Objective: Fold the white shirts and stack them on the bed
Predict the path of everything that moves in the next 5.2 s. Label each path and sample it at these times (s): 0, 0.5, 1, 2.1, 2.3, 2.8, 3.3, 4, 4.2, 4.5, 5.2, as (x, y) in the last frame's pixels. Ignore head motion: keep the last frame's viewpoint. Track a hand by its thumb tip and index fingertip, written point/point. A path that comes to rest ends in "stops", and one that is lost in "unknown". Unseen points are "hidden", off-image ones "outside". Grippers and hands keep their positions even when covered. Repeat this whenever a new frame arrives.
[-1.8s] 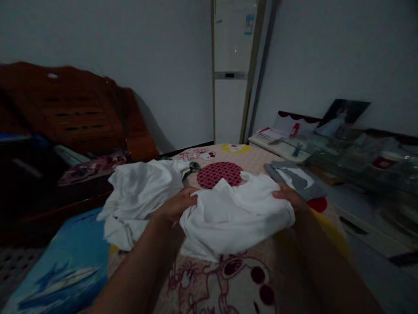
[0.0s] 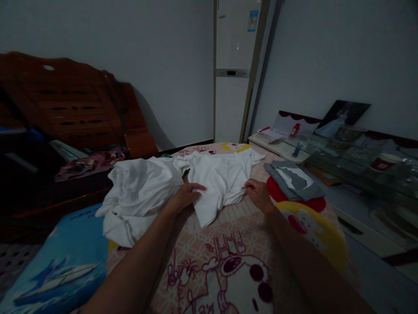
white shirt: (219, 177) (227, 181) (235, 184) (240, 182) (240, 182) (234, 188) (234, 192) (238, 194) (239, 193) (238, 193) (233, 190)
left hand: (200, 196)/(205, 191) (198, 195)/(202, 190) (191, 196)/(198, 192) (197, 186)/(199, 182) (198, 188)/(199, 181) (187, 208)/(194, 204) (198, 195)/(199, 189) (192, 197)/(196, 189) (192, 197)/(196, 190) (191, 196)/(195, 189) (209, 199)/(209, 187)
right hand: (250, 188)/(245, 189) (265, 185)/(261, 182) (292, 184)/(286, 181) (229, 215)/(228, 214) (229, 212)/(228, 213) (235, 227)/(230, 227) (227, 236)/(225, 238) (188, 263)/(188, 253) (193, 248)/(191, 248) (195, 237)/(191, 238) (223, 206)/(220, 209)

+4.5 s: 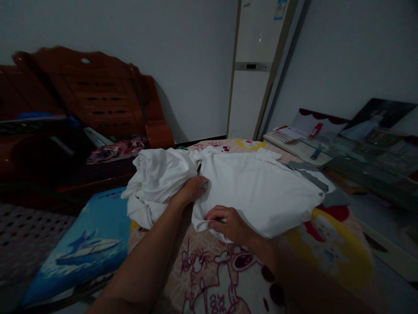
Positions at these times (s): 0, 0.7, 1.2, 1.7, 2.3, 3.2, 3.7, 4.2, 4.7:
white shirt: (251, 190) (247, 187) (245, 195) (244, 195) (245, 195) (242, 186) (243, 185) stops
left hand: (204, 189)/(208, 182) (221, 193)/(221, 181) (220, 193)/(221, 181) (220, 193)/(221, 181) (221, 193)/(221, 181) (247, 234)/(257, 219) (249, 218)/(245, 221) (254, 225)/(245, 225) (254, 222)/(244, 224)
right hand: (208, 228)/(204, 229) (236, 202)/(232, 204) (301, 183)/(304, 180) (313, 195)/(308, 192) (315, 185)/(311, 185) (311, 193)/(308, 184) (311, 185)/(312, 180) (311, 190)/(315, 185) (306, 189)/(310, 177)

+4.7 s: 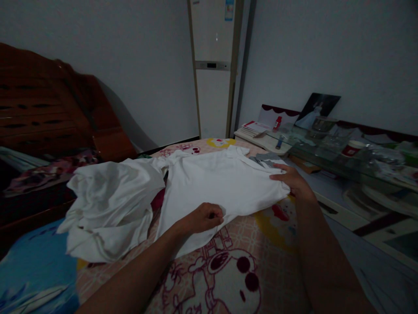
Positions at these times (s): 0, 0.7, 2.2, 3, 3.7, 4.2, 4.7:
white shirt: (217, 187) (218, 188) (219, 195) (218, 196) (220, 195) (226, 192) (224, 191)
left hand: (226, 221)/(218, 225) (231, 242)/(244, 225) (190, 176)/(184, 170) (193, 184)/(189, 175) (177, 178)/(175, 174) (178, 179)/(178, 176) (174, 176)/(177, 172)
right hand: (271, 178)/(273, 166) (249, 177)/(245, 170) (227, 186)/(231, 177) (227, 186)/(230, 177) (229, 187)/(229, 180) (178, 256)/(178, 256) (168, 255)/(168, 257)

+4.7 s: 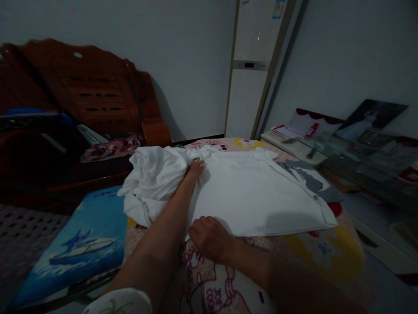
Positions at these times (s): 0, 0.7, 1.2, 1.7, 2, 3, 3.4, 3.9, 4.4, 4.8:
white shirt: (250, 190) (257, 189) (261, 188) (268, 188) (269, 188) (267, 187) (265, 185) (266, 192) (257, 192) (257, 194)
left hand: (203, 167)/(206, 164) (203, 163)/(205, 159) (207, 162)/(207, 155) (227, 163)/(227, 153) (231, 162)/(232, 152) (239, 181)/(239, 172) (252, 196)/(252, 183) (252, 195)/(251, 182) (252, 195)/(251, 183) (259, 179)/(258, 174)
right hand: (195, 236)/(194, 238) (228, 210)/(233, 215) (242, 214)/(239, 209) (256, 224)/(266, 222) (259, 229)/(271, 226) (257, 222)/(258, 217) (259, 198)/(260, 201) (312, 191)/(307, 191) (279, 189)/(278, 191) (282, 190)/(278, 187)

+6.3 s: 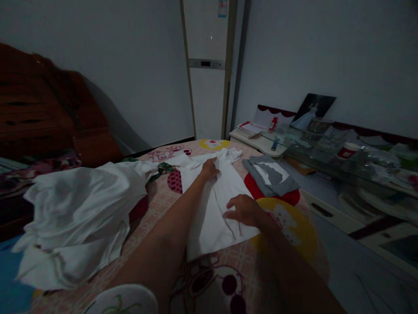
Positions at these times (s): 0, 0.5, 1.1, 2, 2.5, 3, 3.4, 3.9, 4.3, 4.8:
white shirt: (221, 197) (219, 191) (219, 193) (219, 193) (218, 193) (218, 193) (220, 193) (213, 192) (217, 188) (216, 187)
left hand: (218, 172)/(218, 159) (228, 220)/(235, 217) (236, 223)/(242, 221) (238, 228)/(244, 226) (240, 230)/(246, 230) (239, 230)/(246, 231) (239, 229)/(246, 226) (221, 228)/(222, 227) (230, 242)/(227, 241) (229, 239)/(227, 240)

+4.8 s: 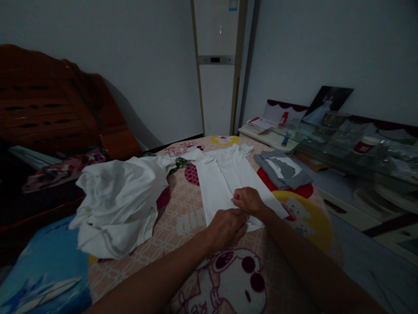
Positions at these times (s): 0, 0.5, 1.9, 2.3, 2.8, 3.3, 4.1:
left hand: (245, 226)/(243, 227) (237, 217)/(239, 223) (231, 224)/(235, 223) (239, 222)/(237, 222) (203, 191)/(202, 181) (222, 200)/(227, 191) unknown
right hand: (232, 199)/(234, 201) (232, 201)/(237, 202) (232, 204)/(237, 204) (233, 200)/(236, 202) (230, 200)/(232, 201) (235, 192)/(233, 190) (244, 189)/(239, 185)

